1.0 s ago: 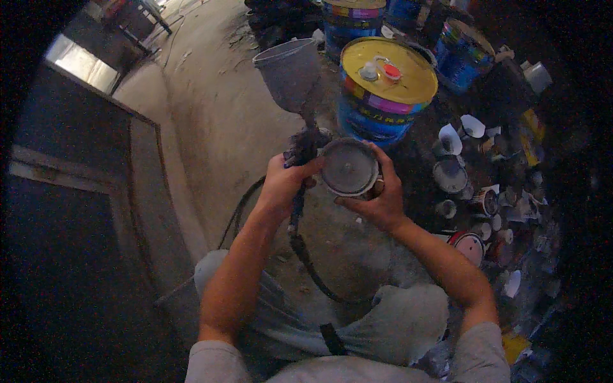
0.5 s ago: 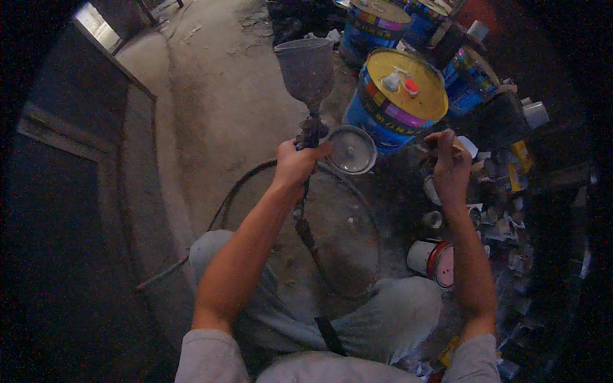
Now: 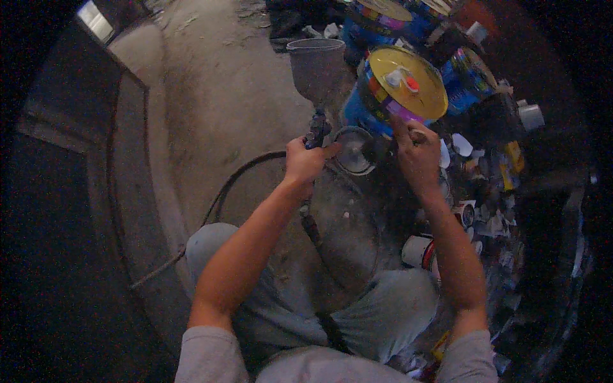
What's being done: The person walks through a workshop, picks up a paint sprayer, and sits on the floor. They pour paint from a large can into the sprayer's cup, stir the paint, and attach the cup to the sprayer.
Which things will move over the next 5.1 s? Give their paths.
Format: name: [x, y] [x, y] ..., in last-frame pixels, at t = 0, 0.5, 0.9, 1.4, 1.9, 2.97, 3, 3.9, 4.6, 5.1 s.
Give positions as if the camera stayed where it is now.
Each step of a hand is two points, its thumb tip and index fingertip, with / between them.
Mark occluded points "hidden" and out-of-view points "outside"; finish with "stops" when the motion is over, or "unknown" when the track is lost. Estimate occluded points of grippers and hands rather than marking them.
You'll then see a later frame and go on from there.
paint spray gun with gray cup and hose: [319, 117] [318, 128] [320, 131] [319, 145] [320, 145] [326, 154] [325, 154] [335, 161] [328, 161] [325, 154]
round gray cup lid: [354, 150] [352, 161] [354, 163] [353, 170] [354, 173] [357, 180] [355, 180] [354, 201] [341, 197] [349, 189]
wooden-handled paintbrush: [397, 144] [377, 159] [382, 154] [377, 166] [382, 170] [383, 181] [386, 181] [370, 164] [371, 175] [423, 102]
left hand: [336, 148]/[330, 148] [337, 161]/[330, 160] [338, 162]/[330, 163] [334, 174]/[325, 174] [335, 173]/[325, 174] [338, 177]/[329, 178] [337, 177]/[327, 178] [333, 193]/[329, 185] [326, 190]/[322, 181] [328, 183]/[322, 181]
right hand: [385, 120]/[389, 137] [371, 139]/[376, 153] [382, 137]/[384, 154] [374, 157]/[374, 173] [390, 152]/[390, 164] [388, 166]/[390, 170] [389, 165]/[392, 170] [402, 156]/[397, 161] [384, 164]/[383, 170] [416, 121]/[430, 109]

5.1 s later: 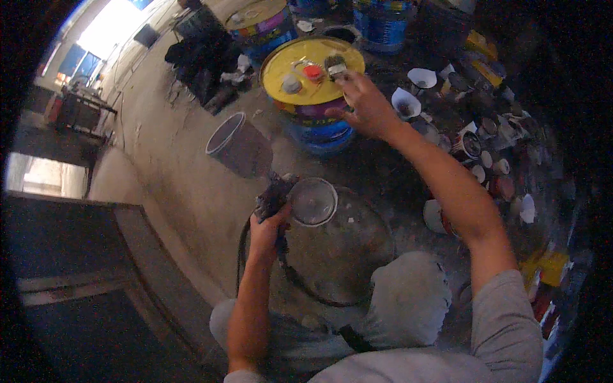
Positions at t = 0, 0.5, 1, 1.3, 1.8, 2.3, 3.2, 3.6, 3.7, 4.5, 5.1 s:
paint spray gun with gray cup and hose: [273, 184] [276, 185] [248, 181] [233, 179] [206, 165] [186, 172] [202, 178] [172, 154] [164, 153] [38, 131] [63, 126]
round gray cup lid: [312, 201] [318, 203] [337, 182] [368, 177] [353, 153] [281, 147] [254, 147] [229, 107] [227, 100] [194, 40] [192, 51]
left hand: [288, 207]/[286, 207] [294, 207]/[289, 207] [246, 194]/[252, 200] [239, 198]/[242, 200] [204, 179]/[219, 181] [178, 188]/[202, 184] [196, 189]/[213, 189] [162, 170]/[186, 171] [156, 169]/[181, 171] [45, 129]/[48, 133] [75, 122]/[74, 126]
right hand: [333, 101]/[339, 79] [334, 187]/[338, 184] [356, 175]/[359, 171] [384, 174]/[387, 171] [371, 150]/[375, 150] [289, 141]/[296, 140] [263, 141]/[269, 137] [240, 101]/[248, 99] [240, 91]/[247, 90] [206, 28]/[214, 26] [197, 45]/[204, 45]

